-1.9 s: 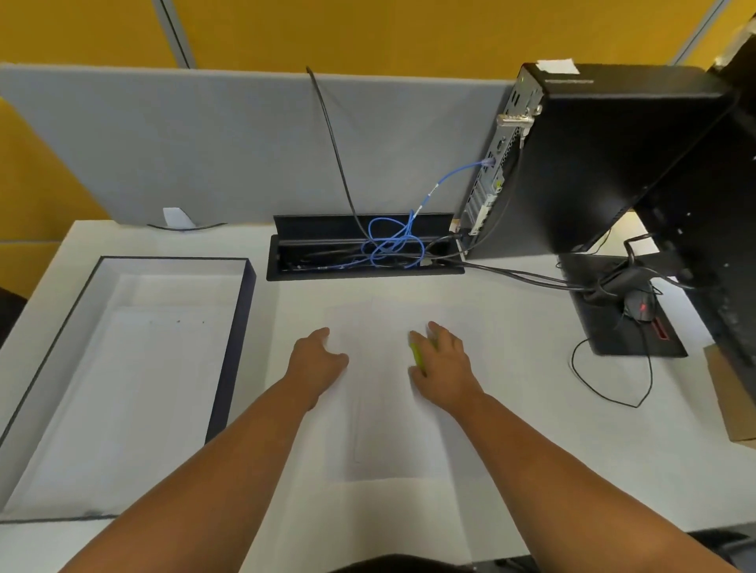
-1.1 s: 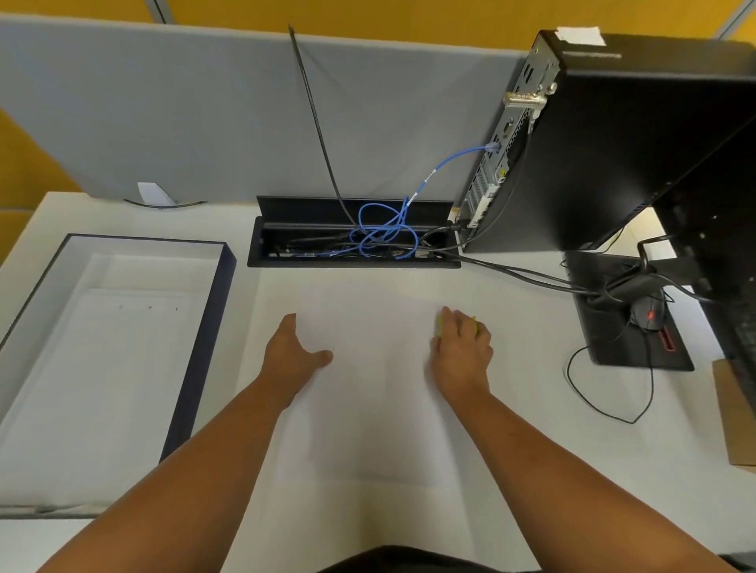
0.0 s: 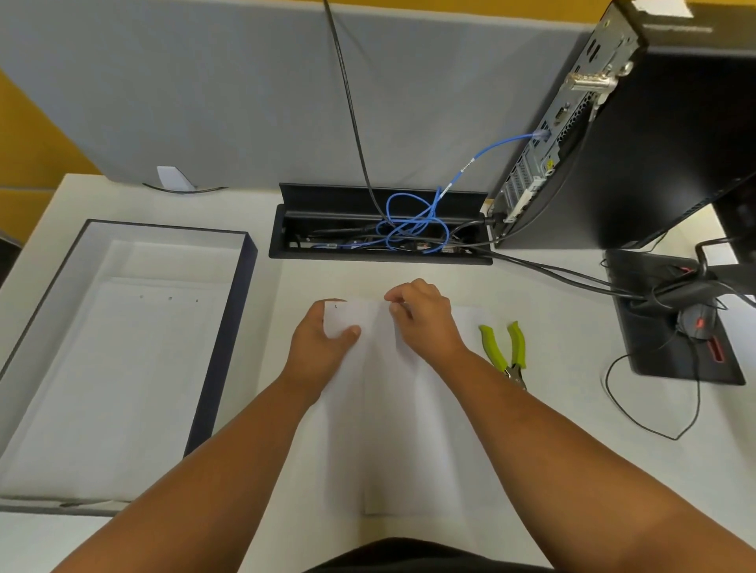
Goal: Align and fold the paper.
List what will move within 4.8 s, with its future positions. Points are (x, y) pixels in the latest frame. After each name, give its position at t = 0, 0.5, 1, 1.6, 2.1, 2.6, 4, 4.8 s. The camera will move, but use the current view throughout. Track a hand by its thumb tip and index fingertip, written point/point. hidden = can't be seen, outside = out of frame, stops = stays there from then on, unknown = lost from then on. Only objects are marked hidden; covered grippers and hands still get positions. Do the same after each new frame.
left hand: (357, 321)/(343, 301) (361, 323)/(343, 291) (363, 327)/(353, 296) (358, 320)/(366, 313) (350, 318)/(369, 313) (351, 316)/(365, 307) (359, 310)/(364, 314) (362, 320)/(364, 316)
right hand: (394, 302)/(387, 298) (383, 314)/(373, 305) (384, 309)/(380, 311) (381, 322)/(377, 323) (381, 324)/(378, 325) (386, 321)/(380, 323) (383, 318)/(379, 318) (370, 314)/(369, 313)

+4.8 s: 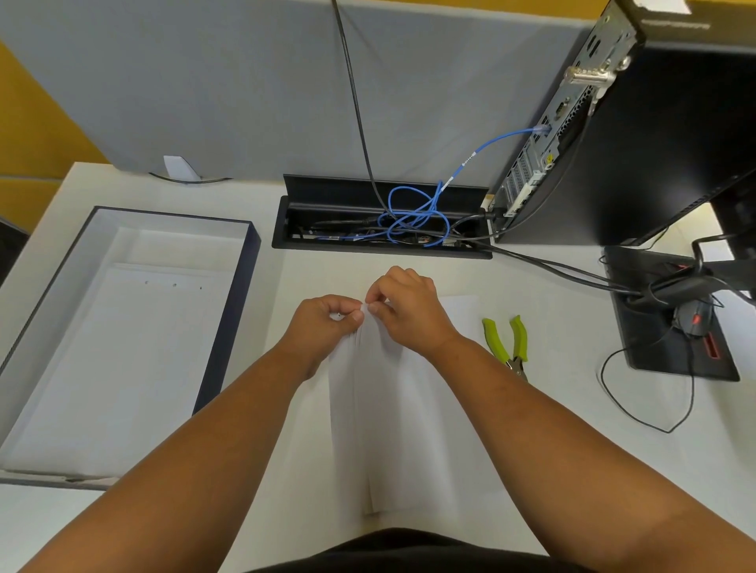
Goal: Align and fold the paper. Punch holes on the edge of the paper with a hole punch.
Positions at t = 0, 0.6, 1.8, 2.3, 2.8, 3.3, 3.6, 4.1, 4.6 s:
stack of white paper sheets: (408, 399) (406, 397) (393, 402) (378, 395) (380, 392) (378, 384) (381, 381) (392, 349) (390, 383)
left hand: (362, 309)/(364, 305) (359, 305)/(346, 279) (351, 324)/(340, 281) (320, 325)/(325, 284) (326, 310)/(316, 279) (318, 305)/(310, 279) (327, 322)/(315, 303) (335, 287)/(314, 230) (327, 311)/(316, 253)
right hand: (370, 304)/(369, 302) (373, 295)/(364, 286) (360, 295)/(357, 294) (439, 300)/(434, 302) (443, 300)/(444, 306) (442, 306)/(437, 301) (432, 318)/(430, 316) (460, 282)/(471, 247) (469, 279)/(461, 241)

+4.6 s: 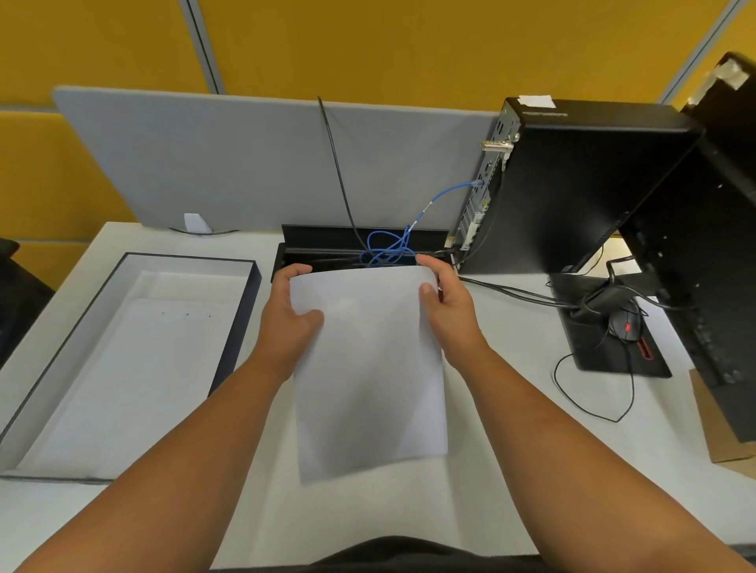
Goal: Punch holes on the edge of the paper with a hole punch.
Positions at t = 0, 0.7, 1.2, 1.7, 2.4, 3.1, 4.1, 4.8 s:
stack of white paper sheets: (369, 371) (367, 374) (370, 391) (373, 395) (370, 395) (368, 402) (370, 397) (369, 410)
left hand: (318, 316)/(309, 268) (320, 299)/(311, 280) (328, 315)/(324, 300) (323, 312)/(327, 309) (319, 314)/(323, 308) (316, 318)/(322, 313) (316, 324)/(314, 309) (321, 343)/(323, 333)
right hand: (426, 287)/(417, 257) (424, 287)/(410, 278) (419, 307)/(404, 297) (415, 310)/(402, 303) (412, 313)/(408, 309) (418, 317)/(404, 312) (422, 318)/(415, 312) (440, 329)/(427, 317)

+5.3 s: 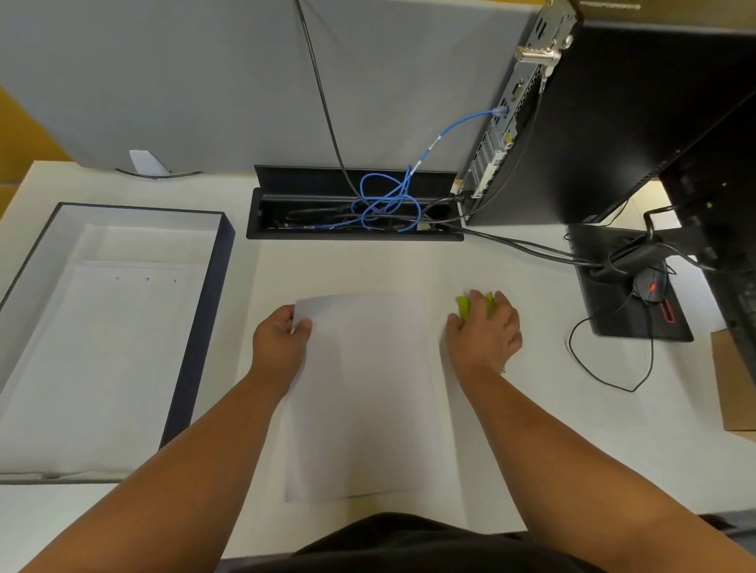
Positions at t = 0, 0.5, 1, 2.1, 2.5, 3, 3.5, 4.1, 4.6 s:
stack of white paper sheets: (359, 395) (361, 394) (357, 398) (357, 404) (358, 406) (368, 410) stops
green-handled hole punch pliers: (477, 317) (412, 289) (379, 274) (363, 273) (360, 273) (362, 279) stops
left hand: (307, 317)/(308, 308) (309, 319)/(309, 310) (310, 321)/(311, 310) (320, 325)/(326, 314) (320, 326)/(328, 318) (330, 331)/(334, 320) (356, 327)/(352, 323) (352, 330)/(351, 324) (348, 333)/(344, 321)
right hand: (456, 321)/(472, 298) (423, 264)/(417, 266) (392, 244)/(383, 237) (369, 241)/(363, 238) (360, 240)/(356, 244) (360, 249)/(359, 252) (354, 260)/(352, 267) (347, 270)/(348, 272) (354, 269)/(357, 265)

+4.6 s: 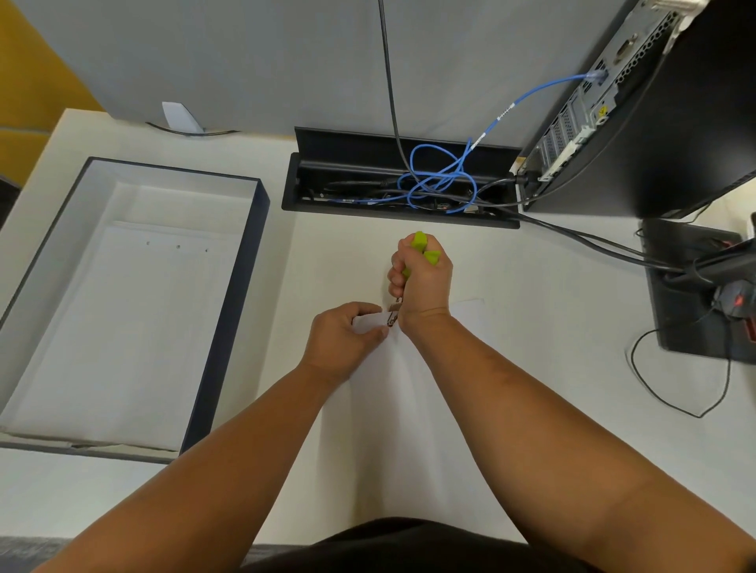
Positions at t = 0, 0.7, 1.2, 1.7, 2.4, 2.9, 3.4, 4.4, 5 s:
green-handled hole punch pliers: (408, 274) (405, 274) (404, 278) (414, 274) (427, 277) (429, 277) (426, 278) (424, 280) (427, 286)
left hand: (386, 323)/(383, 310) (382, 320)/(382, 316) (382, 322)/(385, 316) (382, 320)/(385, 314) (384, 316)/(382, 313) (381, 320)/(383, 318) (399, 325)/(402, 313) (406, 323)/(406, 322) (401, 324)/(404, 328)
right hand: (399, 254)/(404, 251) (394, 260)/(397, 247) (383, 262)/(391, 252) (397, 261)/(402, 247) (423, 238)/(416, 238) (424, 244)/(424, 251) (415, 256)/(418, 257) (411, 261)/(415, 253) (411, 265)/(417, 254)

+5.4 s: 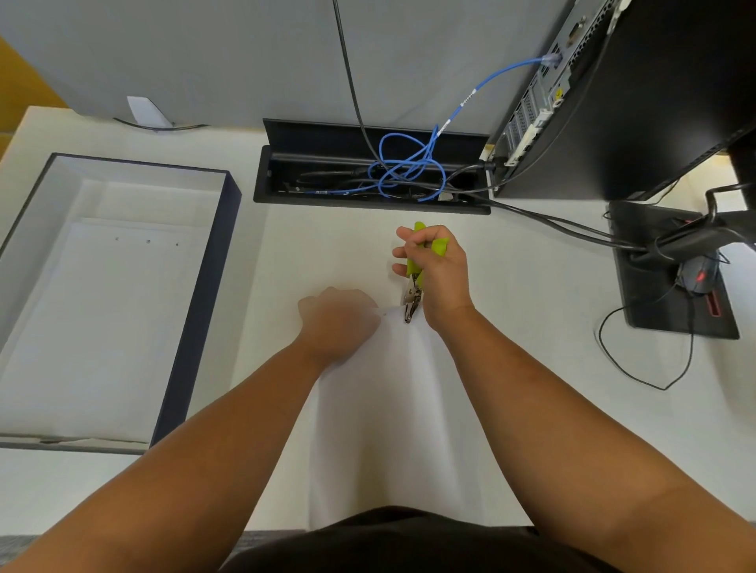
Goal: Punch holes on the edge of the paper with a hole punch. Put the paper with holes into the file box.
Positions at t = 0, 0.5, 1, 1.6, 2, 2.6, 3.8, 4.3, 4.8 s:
green-handled hole punch pliers: (417, 274) (423, 273) (420, 272) (423, 271) (423, 270) (426, 265) (471, 262) (511, 302) (511, 302)
left hand: (374, 308)/(377, 312) (375, 310)/(377, 314) (374, 310)/(376, 314) (401, 309)/(399, 306) (416, 311)/(406, 315) (412, 312)/(404, 319) (397, 312)/(397, 317) (396, 305)/(395, 310) (367, 311)/(367, 314)
right hand: (405, 251)/(409, 243) (421, 237)/(433, 220) (419, 238)/(413, 243) (417, 244)/(416, 249) (415, 244)/(413, 249) (412, 247)/(415, 251) (463, 257)/(459, 252) (467, 276)/(454, 271) (442, 310)/(435, 310)

